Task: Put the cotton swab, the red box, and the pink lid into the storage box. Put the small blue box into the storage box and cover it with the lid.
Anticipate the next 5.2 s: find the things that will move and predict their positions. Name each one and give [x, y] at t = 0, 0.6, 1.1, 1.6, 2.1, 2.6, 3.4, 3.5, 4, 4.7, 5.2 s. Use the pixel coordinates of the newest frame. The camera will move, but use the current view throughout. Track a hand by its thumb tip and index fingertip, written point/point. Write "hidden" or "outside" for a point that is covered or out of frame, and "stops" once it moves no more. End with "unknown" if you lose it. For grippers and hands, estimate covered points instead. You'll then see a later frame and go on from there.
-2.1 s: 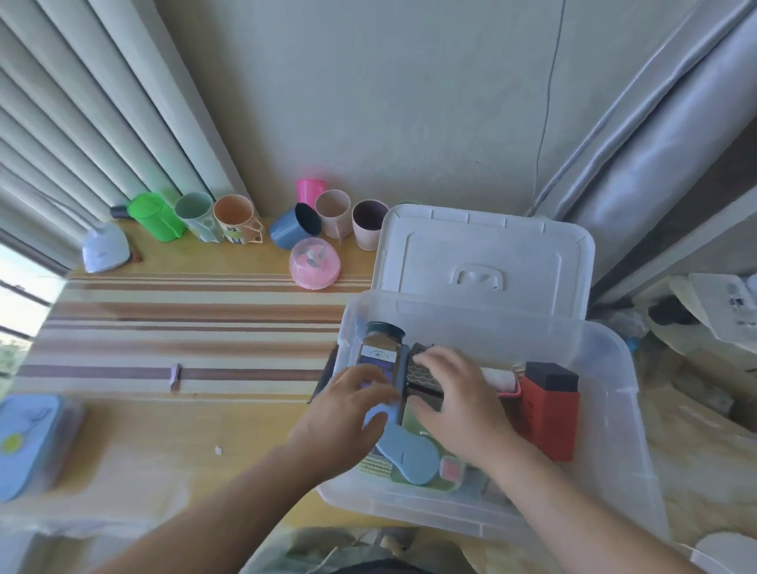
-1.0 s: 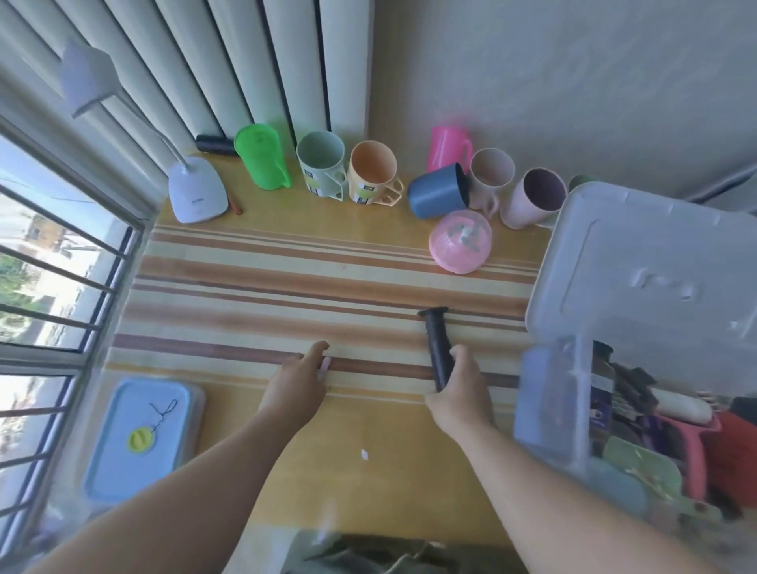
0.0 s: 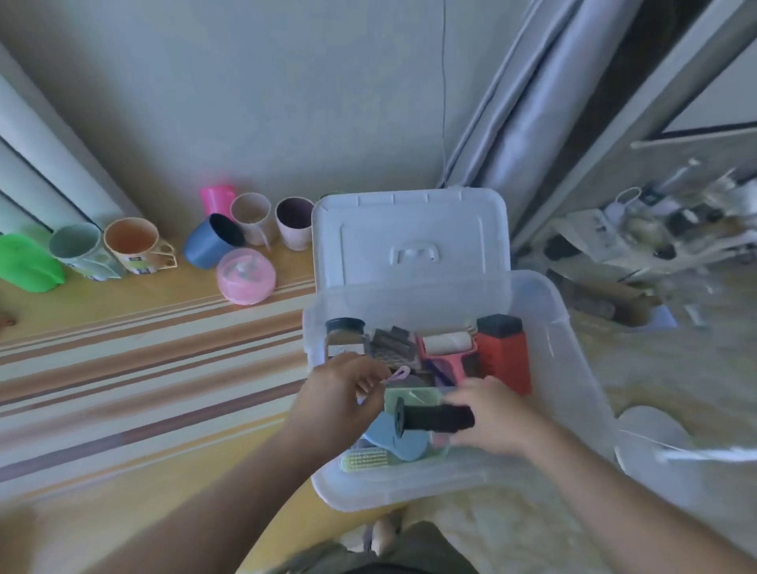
black handlebar grip: [440, 418] [418, 441] stops
small lilac clip: [399, 374] [416, 382] [410, 402] [422, 405] stops
round pink lid: [246, 276] [246, 276] [246, 276] [246, 276] [244, 274] [238, 318] [437, 375] [435, 372] [445, 343] [433, 355] [447, 341]
left hand: [376, 388]/[388, 381] [402, 386]/[411, 381] [403, 411]/[409, 390] [309, 347]/[286, 312] [175, 361]/[147, 319] [174, 373]/[155, 322] [444, 413]/[423, 331] [442, 412]/[427, 338] [429, 410]/[423, 354] [434, 402]/[431, 350] [337, 384]/[321, 329]
right hand: [443, 442]/[440, 416] [442, 399]/[439, 380] [425, 396]/[423, 398] [328, 328]/[322, 302] [219, 298]/[243, 235] [202, 333]/[229, 282] [437, 426]/[440, 333] [436, 413]/[440, 334] [447, 378]/[474, 319] [435, 387]/[458, 315] [381, 375]/[377, 330]

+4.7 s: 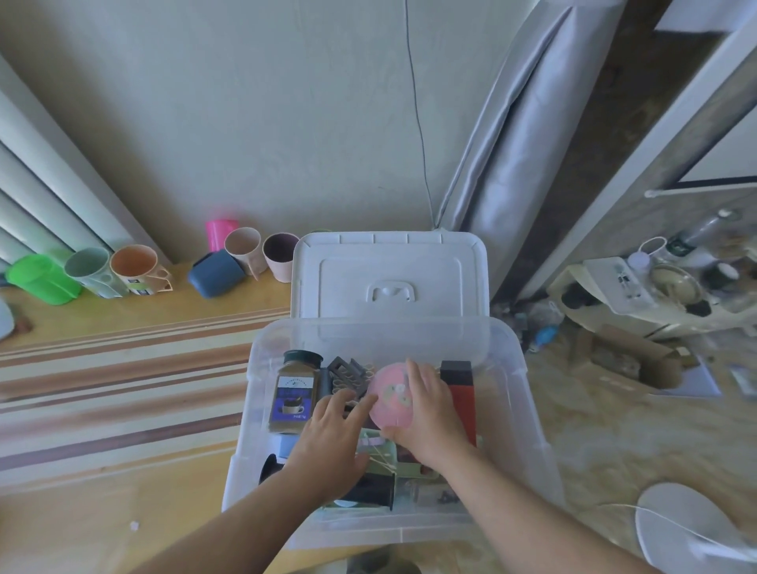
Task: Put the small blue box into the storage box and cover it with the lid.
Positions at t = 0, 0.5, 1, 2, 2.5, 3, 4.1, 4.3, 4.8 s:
round pink lid: [395, 396] [412, 384] stops
small blue box with yellow valve: outside outside outside [67, 456] [366, 410] [404, 437] [455, 474] stops
left hand: [369, 445]/[372, 390] [258, 414]/[250, 358] outside outside [299, 468]/[313, 364] [384, 484]/[386, 387] [367, 314]/[361, 290] [338, 282]/[331, 256] [320, 301]/[293, 249]
right hand: [378, 429]/[410, 357] [301, 410]/[307, 364] outside [21, 493]/outside [356, 469]/[358, 368] [419, 493]/[419, 403] [462, 327]/[465, 292] [467, 274]/[469, 246] [455, 294]/[480, 248]

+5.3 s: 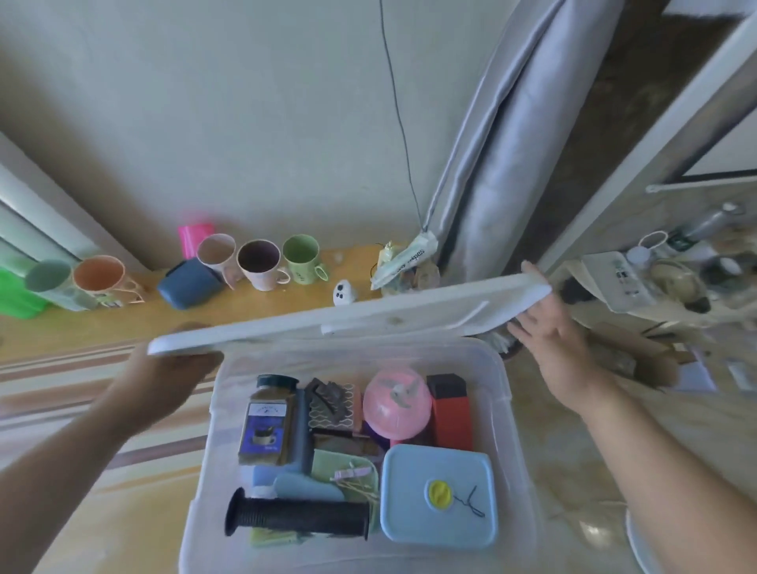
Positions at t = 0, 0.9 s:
white storage box lid: [355, 317] [373, 438]
left hand: [221, 359]/[226, 341] outside/[229, 493]
right hand: [514, 309]/[510, 273] outside/[491, 458]

